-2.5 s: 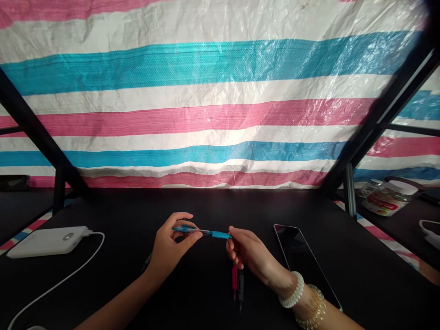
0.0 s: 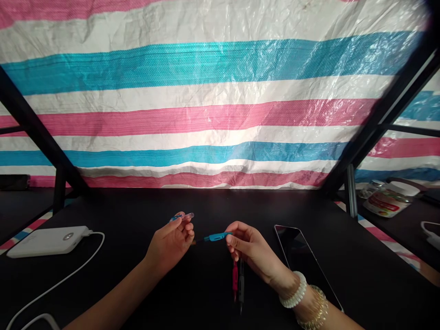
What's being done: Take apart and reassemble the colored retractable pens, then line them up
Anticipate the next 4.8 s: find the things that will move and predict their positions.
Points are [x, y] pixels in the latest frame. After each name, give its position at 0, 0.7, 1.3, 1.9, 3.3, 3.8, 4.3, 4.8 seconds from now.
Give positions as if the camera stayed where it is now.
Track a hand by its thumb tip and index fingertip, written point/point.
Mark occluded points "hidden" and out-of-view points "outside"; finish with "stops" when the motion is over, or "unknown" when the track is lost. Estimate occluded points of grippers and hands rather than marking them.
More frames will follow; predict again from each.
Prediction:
blue retractable pen: [208, 237] [210, 221] [208, 224] [205, 230] [202, 229] [202, 230] stops
left hand: [184, 219]/[180, 216] [187, 220]/[185, 217] [191, 224]/[188, 223] [198, 231]/[195, 229] [198, 229]/[194, 228] [199, 229]/[195, 229] [197, 230]/[195, 230] [199, 233]/[197, 230]
right hand: [226, 237]/[227, 237] [245, 219]/[246, 220] [244, 221]/[244, 224] [228, 235]/[231, 233] [228, 231]/[229, 230] [230, 231]/[226, 246] [228, 233]/[226, 244] [227, 238]/[225, 243]

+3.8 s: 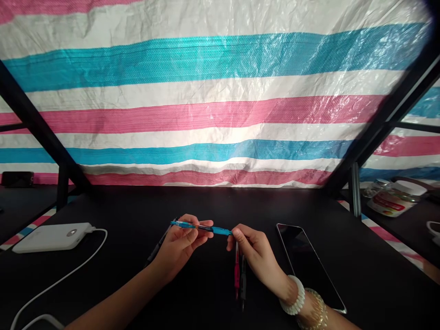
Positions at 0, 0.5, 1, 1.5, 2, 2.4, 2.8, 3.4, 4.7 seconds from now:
blue retractable pen: [204, 228] [203, 229] [203, 231] [203, 232] [202, 234] [202, 237] [201, 240] [201, 242] [202, 248]
left hand: [201, 227]/[197, 227] [199, 228]/[197, 228] [201, 231]/[199, 228] [200, 230]/[199, 227] [207, 236]/[199, 233] [205, 237]/[199, 233] [206, 242]/[197, 239] [206, 242]/[198, 239] [204, 233]/[198, 209]
right hand: [232, 229]/[228, 244] [230, 231]/[228, 242] [229, 236]/[227, 240] [226, 238]/[229, 255] [224, 242]/[224, 244] [223, 246]/[226, 255] [221, 250]/[231, 265] [216, 253]/[227, 272] [221, 240]/[217, 257]

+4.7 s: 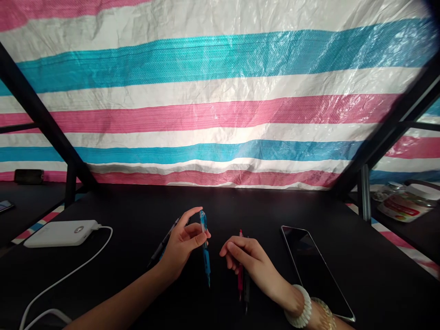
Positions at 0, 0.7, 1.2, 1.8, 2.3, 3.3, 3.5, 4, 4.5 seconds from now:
blue retractable pen: [206, 248] [206, 249] [205, 250] [184, 224] [183, 240] [182, 240] [182, 240] [182, 240] hidden
pink-red retractable pen: [241, 267] [241, 267] [241, 267] [241, 267] [241, 267] [237, 265] [229, 266] [217, 242] [213, 243]
left hand: [208, 233]/[202, 209] [209, 234]/[203, 210] [209, 235]/[205, 211] [189, 212]/[187, 192] [186, 231]/[196, 213] [228, 274]/[244, 281] [227, 271]/[240, 279] [213, 243]/[222, 238] [216, 242]/[218, 239]
right hand: [225, 241]/[221, 258] [225, 241]/[222, 256] [225, 241]/[222, 255] [229, 236]/[226, 250] [238, 226]/[233, 239] [245, 219]/[240, 232] [245, 220]/[238, 233] [227, 239]/[225, 254] [228, 247]/[225, 256]

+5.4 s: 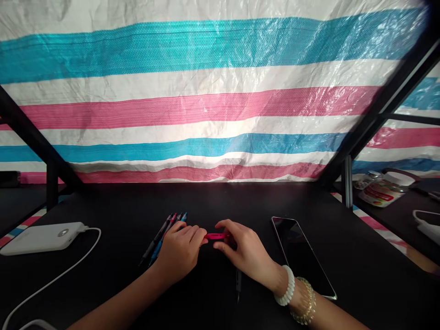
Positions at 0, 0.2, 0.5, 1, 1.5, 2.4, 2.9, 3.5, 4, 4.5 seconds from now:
pink-red retractable pen: [203, 236] [202, 233] [200, 231] [199, 231] [199, 230] [202, 229] [202, 230] [199, 223] [197, 220] [200, 216]
left hand: [203, 234]/[205, 238] [204, 234]/[206, 233] [202, 232]/[206, 229] [200, 231]/[205, 225] [202, 233]/[206, 220] [198, 230]/[202, 224] [200, 230]/[192, 221] [193, 218]/[183, 207] [182, 210]/[177, 202] [179, 210]/[174, 207]
right hand: [216, 240]/[217, 231] [224, 225]/[229, 247] [219, 228]/[224, 235] [221, 225]/[225, 231] [223, 227]/[225, 229] [226, 219]/[230, 237] [226, 220]/[229, 237] [220, 242]/[221, 240] [221, 240]/[222, 241] [227, 228]/[228, 232]

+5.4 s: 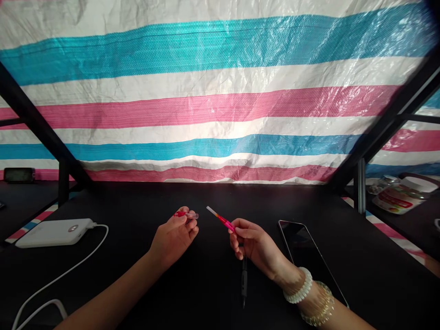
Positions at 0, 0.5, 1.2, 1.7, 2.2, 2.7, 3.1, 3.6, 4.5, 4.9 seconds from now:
pink-red retractable pen: [212, 212] [207, 216] [205, 222] [205, 225] [206, 229] [206, 237] [204, 231] [204, 236] [203, 232] [203, 237]
left hand: [188, 217]/[184, 213] [187, 217]/[183, 215] [194, 222]/[190, 221] [197, 224]/[193, 223] [203, 234]/[196, 229] [208, 240]/[200, 241] [205, 234]/[198, 235] [207, 240]/[199, 241] [206, 235]/[198, 237] [207, 242]/[201, 243]
right hand: [234, 230]/[233, 232] [235, 225]/[236, 231] [233, 228]/[233, 228] [234, 230]/[232, 226] [234, 231]/[235, 237] [235, 232]/[235, 253] [234, 230]/[233, 227] [234, 232]/[234, 251] [234, 233]/[230, 229] [231, 235]/[233, 252]

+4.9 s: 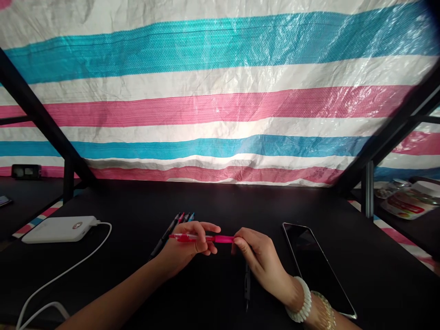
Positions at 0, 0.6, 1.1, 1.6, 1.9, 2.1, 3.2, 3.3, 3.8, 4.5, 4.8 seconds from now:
left hand: [211, 244]/[204, 244] [207, 240]/[209, 234] [207, 242]/[209, 235] [207, 239]/[209, 233] [208, 240]/[210, 231] [209, 243]/[211, 234] [212, 242]/[209, 245] [211, 242]/[207, 246] [210, 243]/[207, 249] [211, 240]/[214, 232] [209, 234]/[193, 198]
right hand: [235, 236]/[236, 254] [235, 238]/[232, 232] [234, 240]/[232, 249] [235, 240]/[234, 242] [233, 240]/[232, 247] [233, 242]/[232, 240] [228, 244]/[237, 263] [228, 245]/[236, 264] [229, 245]/[238, 270] [224, 249]/[228, 280] [219, 258]/[217, 279]

